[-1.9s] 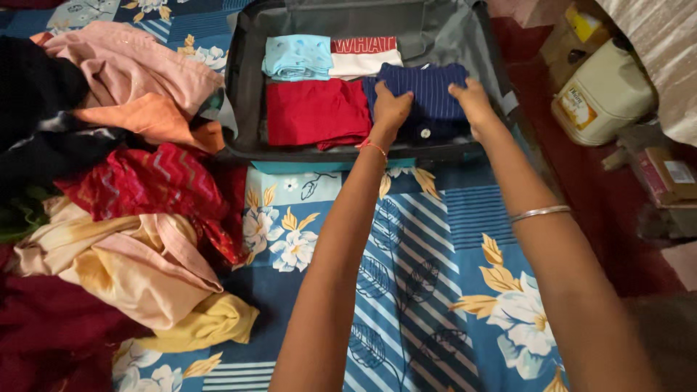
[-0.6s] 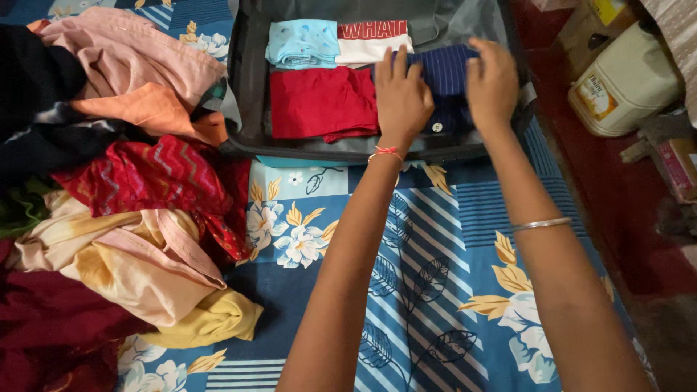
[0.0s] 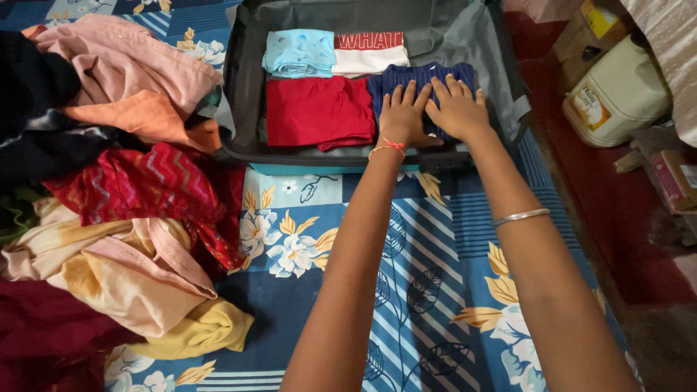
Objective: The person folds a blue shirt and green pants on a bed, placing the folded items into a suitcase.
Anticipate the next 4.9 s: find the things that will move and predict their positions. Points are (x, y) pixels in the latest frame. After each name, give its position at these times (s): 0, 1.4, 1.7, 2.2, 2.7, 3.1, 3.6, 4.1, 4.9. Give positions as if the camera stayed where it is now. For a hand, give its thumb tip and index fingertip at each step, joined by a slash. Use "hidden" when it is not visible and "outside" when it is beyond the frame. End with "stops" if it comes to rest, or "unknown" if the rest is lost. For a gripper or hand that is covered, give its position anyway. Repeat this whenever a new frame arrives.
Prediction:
navy blue pinstriped garment: (429, 93) (431, 96) (431, 96) (429, 92) (429, 85) (439, 70) (454, 48) (434, 73) (430, 76)
left hand: (439, 145)/(429, 83) (413, 108)/(410, 89) (407, 106)/(408, 89) (406, 103)/(395, 85) (388, 91)/(396, 77) (404, 46)/(399, 29) outside (405, 50)/(399, 35) (423, 84)/(401, 86)
right hand: (430, 105)/(438, 78) (461, 107)/(456, 80) (466, 99)/(457, 82) (453, 98)/(461, 76) (462, 101)/(457, 68) (472, 53)/(479, 30) (498, 1)/outside (458, 39)/(474, 20) (440, 80)/(470, 80)

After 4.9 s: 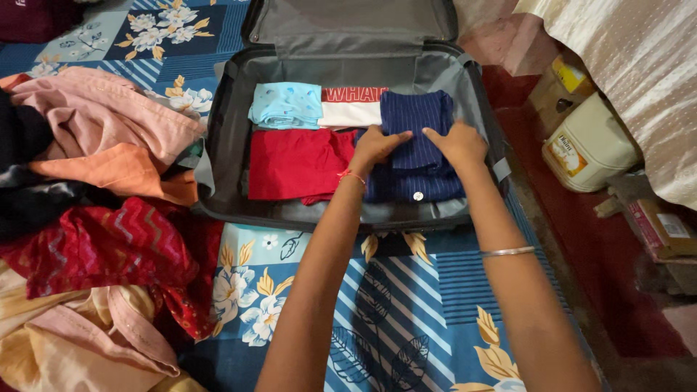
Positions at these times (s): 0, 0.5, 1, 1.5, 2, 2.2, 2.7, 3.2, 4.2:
navy blue pinstriped garment: (416, 128) (419, 128) (413, 156) (412, 151) (416, 163) (412, 162) (413, 149) (405, 159) (405, 159)
left hand: (409, 135)/(387, 135) (418, 127)/(377, 89) (403, 165)/(392, 133) (423, 194)/(413, 145) (389, 161)/(377, 146) (410, 192)/(391, 154) (402, 186)/(398, 162) (242, 301)/(221, 259) outside
right hand: (427, 131)/(456, 130) (435, 120)/(446, 109) (430, 167)/(446, 138) (410, 178)/(422, 142) (443, 159)/(453, 145) (432, 186)/(448, 153) (405, 187)/(409, 159) (249, 294)/(241, 255) outside

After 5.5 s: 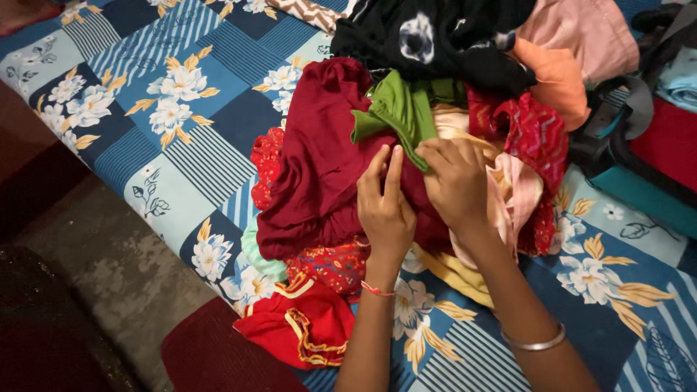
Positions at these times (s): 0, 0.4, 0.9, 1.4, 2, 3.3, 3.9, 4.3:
small green pants: (405, 114) (422, 145) (554, 229) outside outside (666, 357) outside outside
left hand: (397, 184)/(397, 147) (418, 191)/(419, 170) (573, 298)/(592, 274) outside outside outside outside outside
right hand: (427, 170)/(417, 152) (458, 230)/(457, 218) outside outside outside outside outside outside

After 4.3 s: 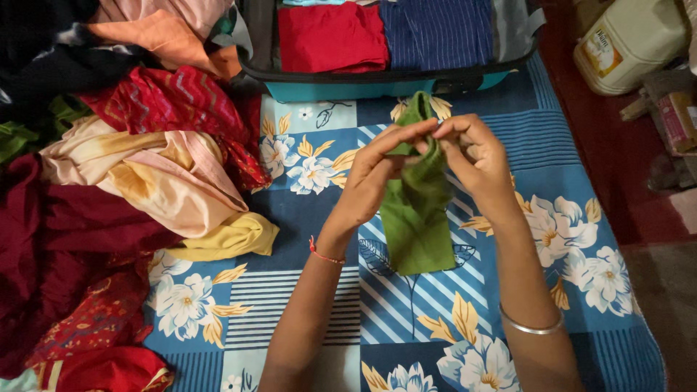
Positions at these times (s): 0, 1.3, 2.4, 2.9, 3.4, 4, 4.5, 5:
small green pants: (417, 191) (485, 203) (392, 181) (393, 180) (390, 177) (397, 177) (391, 178) (397, 175)
left hand: (400, 162)/(431, 126) (388, 207)/(401, 185) (362, 147)/(334, 124) (358, 130)/(341, 131) (358, 121)/(336, 109) (383, 112)/(370, 92) (406, 128)/(384, 93) (389, 144)/(376, 90)
right hand: (441, 145)/(439, 132) (563, 171)/(561, 181) (416, 155)/(431, 128) (402, 123)/(419, 119) (415, 117)/(413, 119) (404, 120)/(406, 112) (408, 148)/(397, 126) (436, 151)/(458, 117)

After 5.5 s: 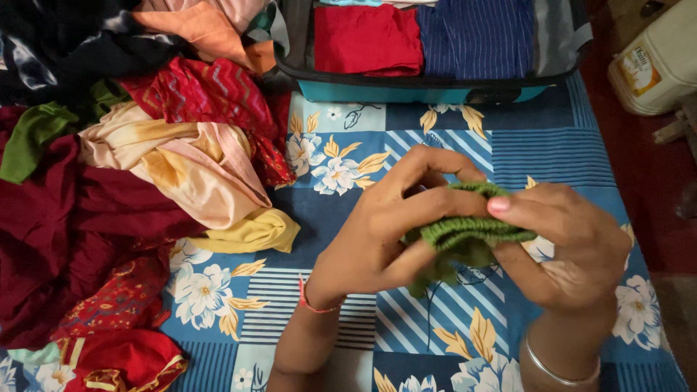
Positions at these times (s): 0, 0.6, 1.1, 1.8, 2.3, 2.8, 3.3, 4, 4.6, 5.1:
small green pants: (463, 226) (503, 212) (448, 203) (464, 197) (445, 190) (440, 208) (432, 207) stops
left hand: (439, 235)/(479, 206) (472, 241)/(457, 175) (444, 151)/(441, 113) (422, 232)/(416, 196) (358, 198)/(359, 187) (382, 215)/(376, 211) (362, 220)/(355, 213) (358, 237)/(343, 224) (352, 226)/(329, 233) (346, 225)/(330, 227)
right hand: (487, 228)/(517, 199) (551, 220)/(598, 199) (483, 121)/(491, 105) (518, 130)/(533, 134) (535, 159)/(548, 150) (509, 191)/(509, 175) (503, 198)/(497, 182) (512, 200)/(511, 185) (529, 191)/(540, 193) (528, 204)/(532, 206)

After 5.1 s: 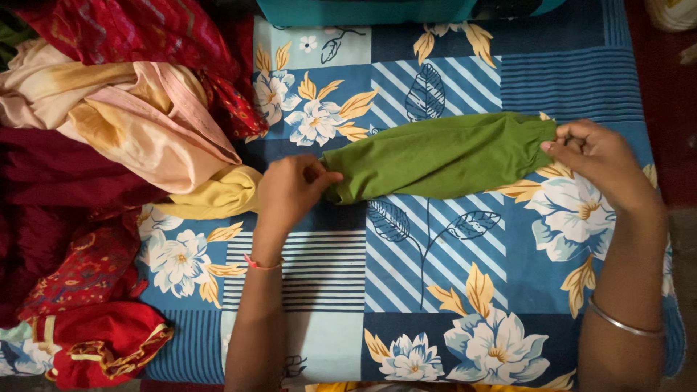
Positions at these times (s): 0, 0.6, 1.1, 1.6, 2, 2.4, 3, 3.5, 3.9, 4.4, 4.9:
small green pants: (438, 157) (448, 153) (449, 155) (450, 155) (454, 149) outside (490, 233) (492, 238) (497, 229) (501, 228) (504, 230)
left hand: (337, 178)/(319, 181) (345, 171)/(328, 171) (346, 173)/(332, 171) (331, 156)/(324, 158) (312, 132)/(303, 112) (236, 5)/outside (342, 244)/(342, 233) (462, 100)/(439, 106) (424, 95)/(423, 79) (441, 112)/(451, 77) (443, 114)/(437, 101)
right hand: (549, 147)/(554, 148) (565, 139)/(566, 131) (565, 140)/(562, 134) (580, 137)/(576, 133) (632, 114)/(654, 87) outside (595, 275)/(583, 272) (569, 240)/(589, 230) (584, 233)/(590, 226) (597, 246)/(604, 234) (599, 253)/(606, 232)

